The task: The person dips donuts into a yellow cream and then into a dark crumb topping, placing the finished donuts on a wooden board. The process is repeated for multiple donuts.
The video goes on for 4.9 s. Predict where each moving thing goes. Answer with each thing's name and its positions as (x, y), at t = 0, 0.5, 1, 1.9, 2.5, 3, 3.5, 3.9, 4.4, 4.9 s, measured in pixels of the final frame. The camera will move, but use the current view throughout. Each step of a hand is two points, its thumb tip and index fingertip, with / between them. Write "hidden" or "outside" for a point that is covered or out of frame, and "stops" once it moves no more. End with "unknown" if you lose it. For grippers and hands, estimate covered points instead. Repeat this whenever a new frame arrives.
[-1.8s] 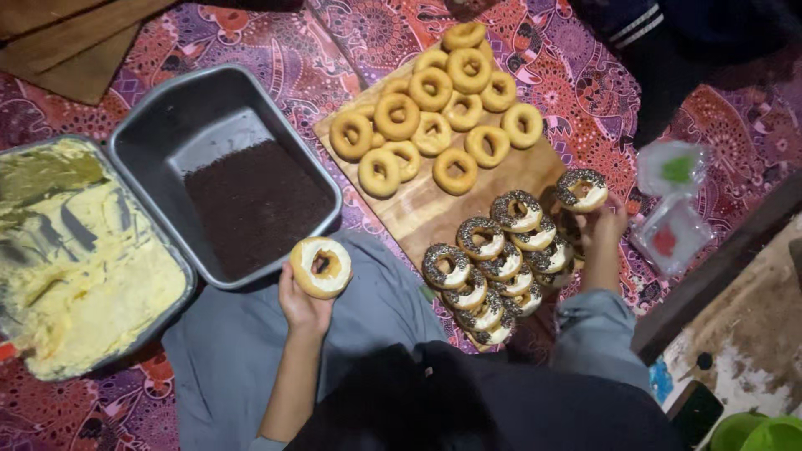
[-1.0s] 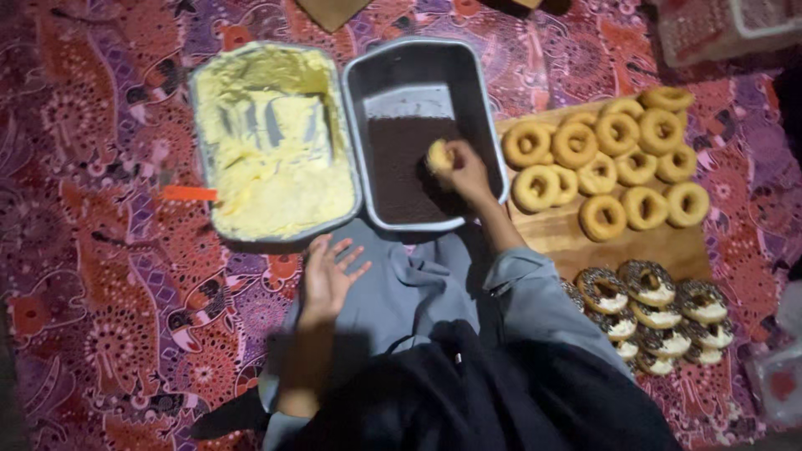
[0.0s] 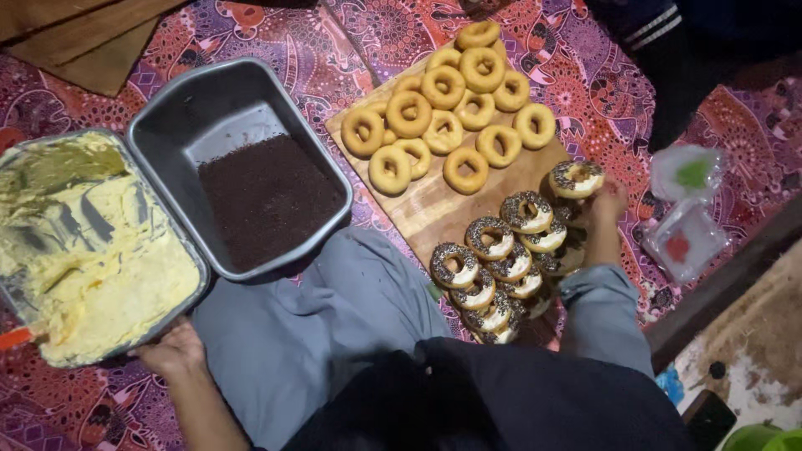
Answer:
ring donut: (576, 179) (548, 185) stops
ring donut: (499, 145) (502, 145) (328, 250) (51, 354) (76, 308) (85, 385) (130, 330) (111, 365) (143, 333) (168, 335)
ring donut: (465, 170) (464, 171) (307, 290) (147, 351) (132, 364) (138, 369) (136, 361) (155, 365) (155, 365) (159, 334)
left hand: (115, 344)/(134, 303) (148, 352)/(162, 348) (322, 289)/(306, 262) (114, 364)/(130, 337) (95, 386)/(115, 346) (105, 366)/(136, 330) (115, 374)/(137, 326) (125, 362)/(156, 316) (121, 366)/(155, 328) (130, 329)/(165, 295)
right hand: (593, 174)/(604, 166) (471, 160)/(480, 131) (339, 251)/(335, 219) (98, 349)/(68, 336) (118, 326)/(96, 312) (167, 373)/(124, 367) (167, 349)/(147, 321) (167, 368)/(127, 354) (194, 350)/(157, 338) (240, 339)/(187, 329)

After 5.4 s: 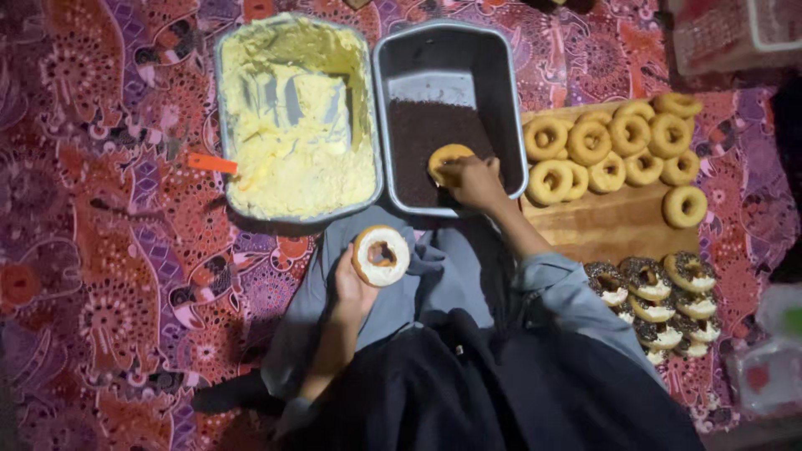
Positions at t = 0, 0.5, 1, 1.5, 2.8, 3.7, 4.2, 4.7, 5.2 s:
ring donut: (451, 165) (578, 241) (559, 272) stops
ring donut: (381, 256) (381, 261) (423, 278) (442, 156) (563, 243) (554, 246) stops
ring donut: (549, 182) (549, 182) (549, 182) (549, 182) (549, 182) (497, 232) (312, 202) (289, 201) (310, 195)
ring donut: (574, 180) (574, 180) (574, 180) (574, 180) (574, 180) (468, 220) (313, 262) (295, 251) (300, 251)
left hand: (349, 248)/(373, 236) (346, 250)/(372, 236) (400, 247)/(422, 247) (372, 242)/(387, 236) (370, 245)/(384, 236) (389, 251)/(413, 237) (281, 261)/(305, 246) (257, 257)/(281, 234) (261, 254)/(284, 232)
right hand: (454, 181)/(450, 165) (599, 255)/(600, 243) (510, 253)/(487, 246) (444, 169)/(442, 155) (550, 262)/(590, 234) (505, 222)/(504, 210) (323, 220)/(312, 196) (299, 229)/(288, 212) (317, 221)/(301, 200)

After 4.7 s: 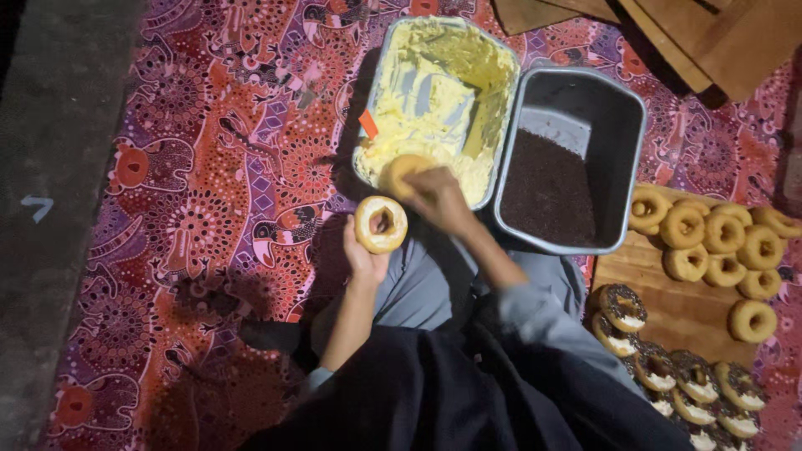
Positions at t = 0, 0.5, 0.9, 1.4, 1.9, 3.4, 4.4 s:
ring donut: (409, 177) (429, 178) (444, 232) (526, 229) (524, 194) (630, 281) (630, 281)
ring donut: (381, 224) (392, 227) (414, 236) (455, 233) (467, 254) (548, 194) (633, 250)
left hand: (347, 218)/(375, 205) (358, 215)/(384, 204) (392, 217)/(421, 211) (424, 219)/(447, 212) (437, 238)/(461, 235) (447, 231)/(465, 230) (445, 232)/(463, 230)
right hand: (406, 205)/(403, 186) (424, 203)/(419, 180) (462, 253)/(457, 227) (496, 260)/(501, 232) (522, 213)/(522, 191) (544, 196)/(546, 179) (640, 263)/(650, 259)

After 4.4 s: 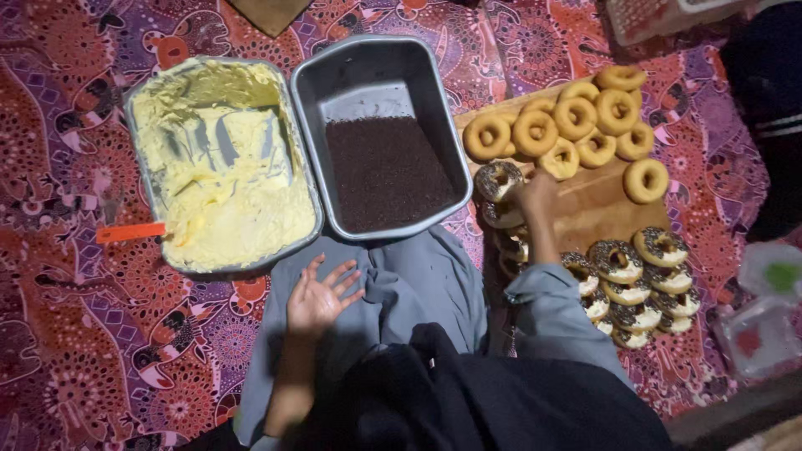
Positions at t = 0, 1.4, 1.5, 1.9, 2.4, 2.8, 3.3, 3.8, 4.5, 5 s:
ring donut: hidden (631, 175) (549, 192) (293, 275) (237, 218) (224, 282) (252, 233) (289, 257) (414, 184) (498, 153)
ring donut: (487, 137) hidden hidden (299, 275) (252, 303) (251, 294) (259, 290) (283, 279) (334, 272) (325, 269)
left hand: (304, 270)/(324, 256) (326, 275)/(346, 256) (355, 276)/(375, 254) (270, 282)/(290, 259) (227, 312)/(234, 287) (217, 303)/(237, 276) (221, 299)/(240, 275) (248, 277)/(276, 253) (299, 271)/(328, 254) (289, 264)/(321, 262)
right hand: (518, 184)/(527, 175) (633, 175)/(640, 163) (563, 196)/(559, 180) (313, 290)/(314, 257) (242, 225)/(231, 208) (242, 295)/(224, 276) (256, 266)/(236, 248) (311, 281)/(293, 251) (426, 184)/(419, 171) (523, 153)/(527, 144)

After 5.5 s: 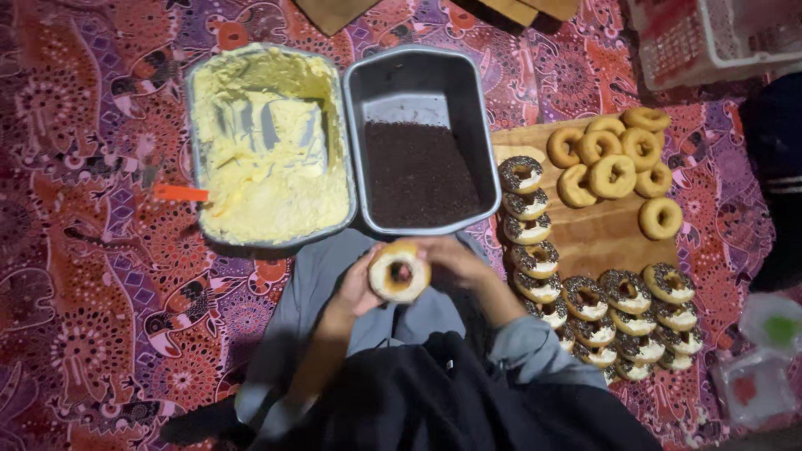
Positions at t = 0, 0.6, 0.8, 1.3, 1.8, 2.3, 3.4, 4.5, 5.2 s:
ring donut: (400, 272) (430, 189) (513, 189) (522, 152) stops
ring donut: (612, 177) (612, 177) (612, 177) (612, 177) (618, 178) (541, 189) (265, 220) (357, 247) (534, 235)
ring donut: (578, 185) (578, 185) (578, 185) (578, 185) (591, 195) (523, 199) (269, 275) (329, 259) (353, 265)
left hand: (370, 244)/(389, 248) (344, 247)/(367, 244) (340, 248)/(363, 245) (339, 251)/(365, 246) (342, 249)/(367, 246) (380, 253)/(404, 243) (241, 278)/(263, 261) (301, 252)/(332, 233) (318, 256)/(348, 242)
right hand: (430, 240)/(411, 234) (442, 190)/(439, 180) (538, 186)/(522, 180) (545, 155)/(548, 153) (617, 184)/(626, 187) (528, 200)/(556, 183) (273, 238)/(263, 225) (381, 262)/(366, 228) (559, 231)/(546, 220)

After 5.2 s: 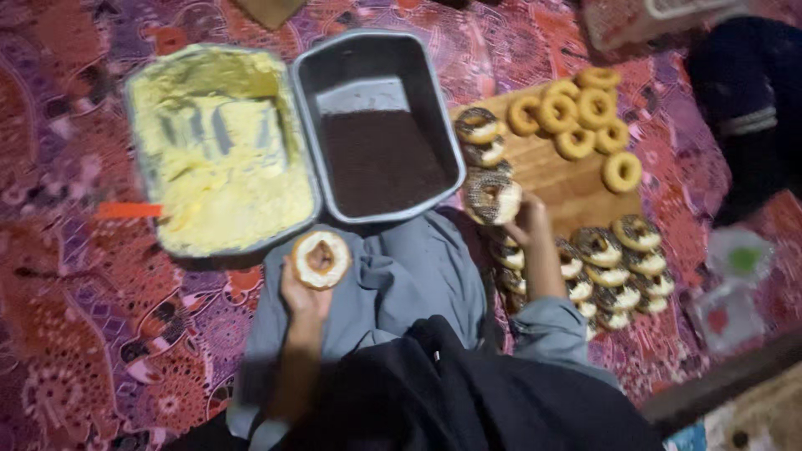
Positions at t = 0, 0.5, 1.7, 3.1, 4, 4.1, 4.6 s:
ring donut: (493, 198) (550, 222) hidden (551, 225) stops
ring donut: (321, 259) (342, 260) (491, 187) (558, 192) (545, 198) (544, 198) (534, 203)
ring donut: (558, 113) (558, 113) (558, 113) (558, 113) (530, 96) (536, 90) (328, 229)
ring donut: (525, 115) (525, 115) (525, 115) (525, 115) (513, 107) (521, 100) (318, 254)
left hand: (285, 258)/(312, 238) (298, 256)/(331, 238) (302, 242)/(326, 231) (308, 240)/(330, 227) (308, 239)/(330, 225) (312, 239)/(333, 225) (283, 257)/(316, 234)
right hand: (516, 190)/(503, 182) (571, 230)/(573, 220) (520, 183)/(509, 175) (541, 220)/(580, 176) (530, 103)/(550, 105) (533, 100)/(554, 95) (347, 245)/(344, 214)

